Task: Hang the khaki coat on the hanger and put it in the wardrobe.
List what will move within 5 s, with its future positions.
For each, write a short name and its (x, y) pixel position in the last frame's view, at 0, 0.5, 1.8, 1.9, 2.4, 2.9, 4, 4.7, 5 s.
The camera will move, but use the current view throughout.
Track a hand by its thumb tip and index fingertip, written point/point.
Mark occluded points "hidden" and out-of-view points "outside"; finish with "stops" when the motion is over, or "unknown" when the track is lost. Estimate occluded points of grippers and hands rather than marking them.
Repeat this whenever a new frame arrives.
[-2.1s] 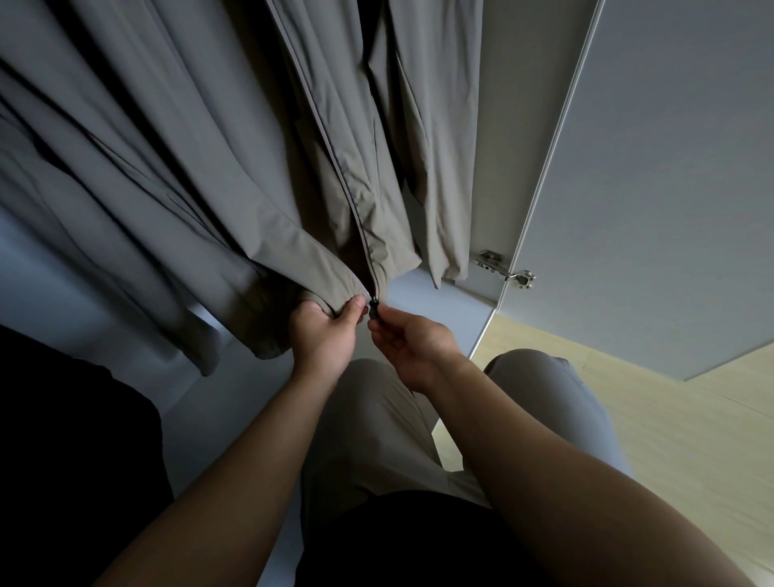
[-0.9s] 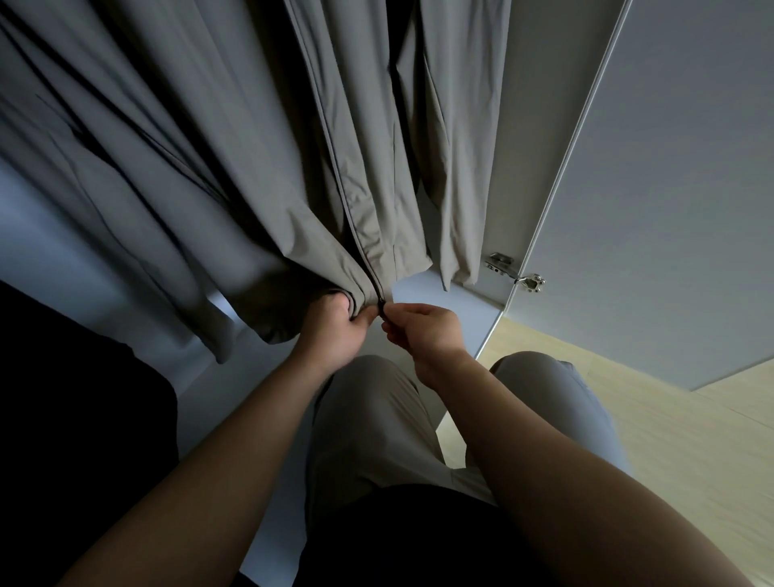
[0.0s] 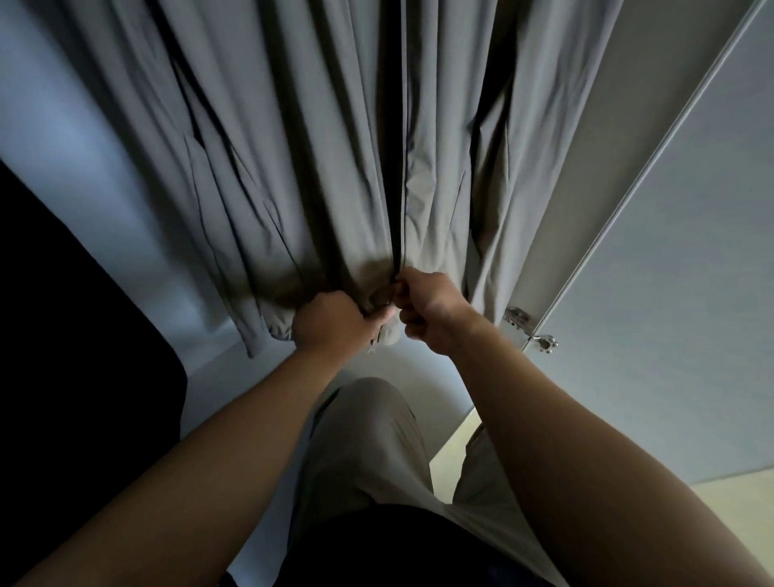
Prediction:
khaki zip-up coat: (357, 115) (352, 46) outside outside outside outside outside outside outside
left hand: (394, 305)/(351, 325) (372, 280)/(360, 295) (350, 67)/(321, 92) outside/(321, 9) outside outside outside outside outside
right hand: (401, 280)/(406, 292) (375, 224)/(376, 242) outside outside outside unknown

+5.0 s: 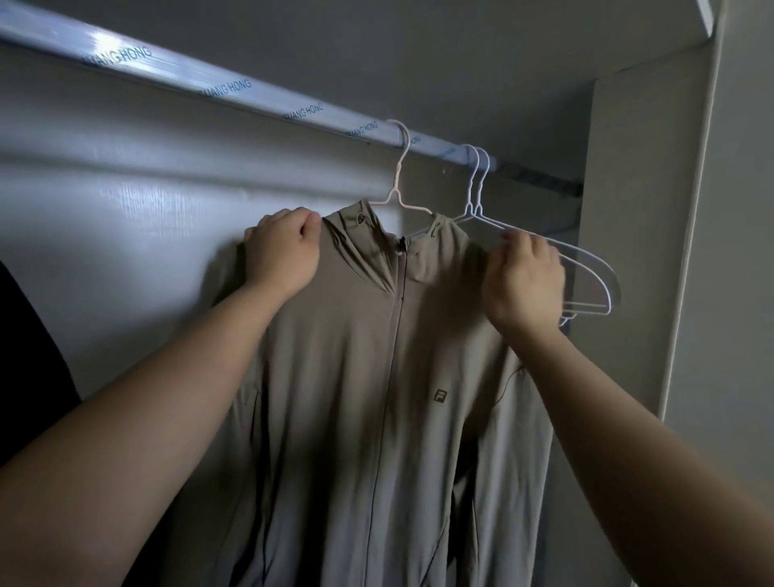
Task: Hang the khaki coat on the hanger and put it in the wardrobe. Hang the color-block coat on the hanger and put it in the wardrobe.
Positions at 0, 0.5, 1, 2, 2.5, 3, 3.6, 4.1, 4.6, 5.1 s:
khaki zip-up coat: (387, 418) (398, 400) (400, 401) (494, 223) (384, 199) (221, 95) (584, 85) stops
pale pink wire hanger: (395, 194) (396, 195) (399, 194) (374, 182) hidden hidden hidden hidden hidden hidden
white wire hanger: (496, 228) (496, 228) (496, 228) (496, 228) (496, 228) (496, 228) (496, 228) (520, 204) (543, 154) (516, 179)
left hand: (306, 214)/(309, 234) (338, 206)/(334, 230) (344, 200)/(336, 229) (372, 181)/(379, 194) unknown
right hand: (507, 247)/(509, 239) (463, 206)/(458, 222) (464, 206)/(460, 220) (501, 281)/(459, 285) (328, 293)/(307, 297) (278, 236)/(284, 293) (621, 262)/(598, 288) (582, 266)/(575, 280) (610, 217)/(588, 234) (595, 255)/(570, 270)

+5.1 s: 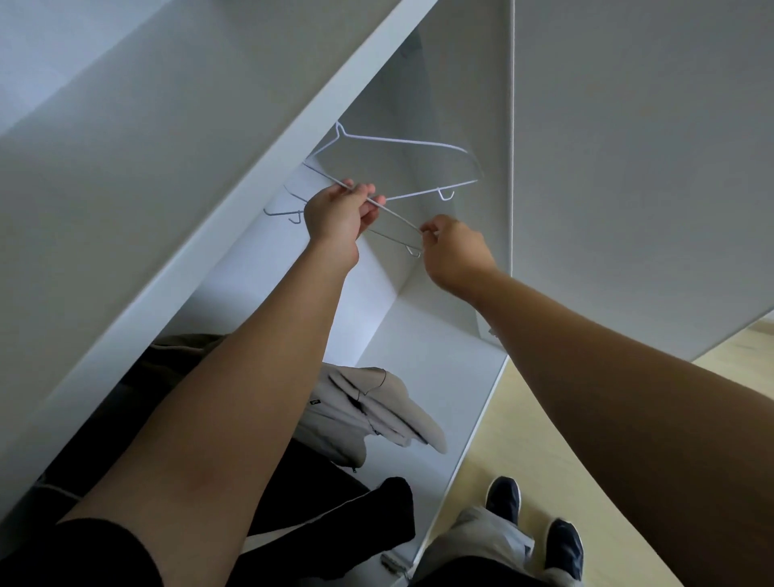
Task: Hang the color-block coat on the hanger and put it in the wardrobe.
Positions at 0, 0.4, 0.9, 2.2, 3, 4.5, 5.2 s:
white wire hanger: (360, 208) (348, 226) (339, 219) (387, 195) (662, 367) hidden hidden
white wire hanger: (381, 167) (373, 172) (364, 178) (362, 194) (362, 194) hidden hidden
left hand: (365, 192)/(356, 185) (359, 203)/(352, 198) (351, 216)/(340, 209) (354, 191)/(346, 194) (561, 315)/(583, 338) unknown
right hand: (430, 233)/(421, 234) (419, 196)/(415, 173) (401, 167)/(387, 171) (418, 137)/(403, 182) (750, 358)/(758, 392) unknown

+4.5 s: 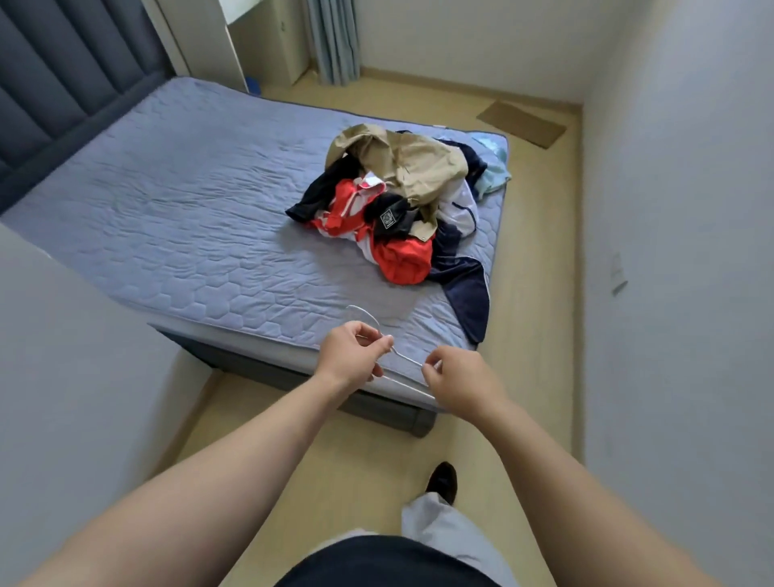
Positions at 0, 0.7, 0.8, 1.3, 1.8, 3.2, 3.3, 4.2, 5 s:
white wire hanger: (397, 363) (432, 223) (433, 214) (458, 176) (478, 165) (429, 152) (421, 167) (372, 128) (414, 17)
tan and black color-block coat: (393, 169) (393, 169) (393, 169) (393, 169) (406, 167) (357, 136) (347, 156) (349, 250) (326, 168)
left hand: (389, 338)/(378, 344) (422, 209)/(423, 203) (412, 197)/(414, 191) (415, 186)/(419, 181) (431, 190)/(430, 192) (353, 24)/(341, 10) (333, 34)/(319, 25) (338, 269)/(340, 256) (400, 213)/(361, 227)
right hand: (426, 363)/(425, 371) (438, 221)/(432, 225) (437, 205)/(432, 208) (456, 156)/(458, 171) (474, 156)/(475, 170) (391, 144)/(408, 149) (386, 159)/(395, 155) (349, 123)/(354, 110) unknown

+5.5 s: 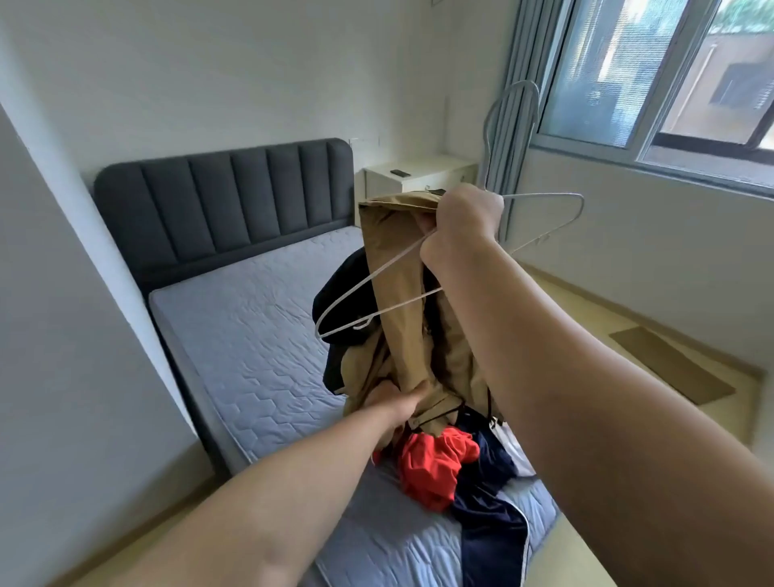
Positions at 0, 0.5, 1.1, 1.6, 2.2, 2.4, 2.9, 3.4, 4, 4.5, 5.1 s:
white wire hanger: (453, 248) (529, 287) (536, 370) (454, 393) (425, 348) (437, 349) (484, 372) (488, 396) (368, 434) (337, 456) (327, 478)
tan and black color-block coat: (405, 321) (441, 355) (438, 399) (384, 460) (399, 461) (403, 463) (424, 455) (387, 435) (297, 488) (293, 499) (295, 472)
left hand: (430, 381)/(398, 396) (361, 350)/(360, 354) (374, 234)/(378, 247) (427, 325)/(428, 327) (364, 408)/(324, 404) (373, 408)/(343, 414) (361, 398)/(361, 399) (344, 340)/(334, 343) (256, 405)/(235, 412) (265, 412)/(240, 421) (329, 407)/(307, 409)
right hand: (435, 183)/(442, 189) (522, 238)/(530, 235) (533, 326)/(539, 320) (427, 393)/(438, 371) (397, 347)/(412, 336) (412, 347)/(428, 335) (456, 348)/(470, 340) (452, 378)/(463, 368) (371, 398)/(373, 435) (341, 426)/(349, 425) (312, 394)/(307, 398)

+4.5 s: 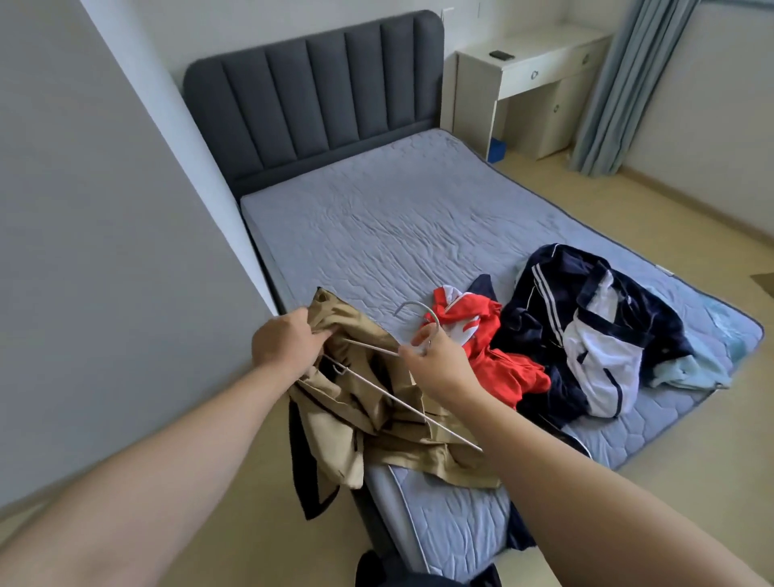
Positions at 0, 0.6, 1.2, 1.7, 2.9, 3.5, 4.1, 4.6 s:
white wire hanger: (399, 375) (388, 396) (376, 353) (402, 395) (316, 358) (193, 405) (140, 485) (184, 458)
tan and black color-block coat: (357, 405) (354, 389) (357, 361) (347, 409) (362, 411) (305, 513) outside (270, 586)
left hand: (332, 324)/(310, 329) (392, 332)/(367, 332) (317, 236)/(300, 259) (376, 357)/(367, 342) (301, 332)/(229, 382) (190, 421)/(181, 474) (127, 533)/outside (170, 525)/outside
right hand: (405, 348)/(413, 347) (376, 313)/(371, 317) (351, 272)/(369, 282) (398, 336)/(412, 332) (437, 347)/(434, 350) (325, 322)/(343, 339) (276, 508)/(269, 507) (301, 455)/(343, 445)

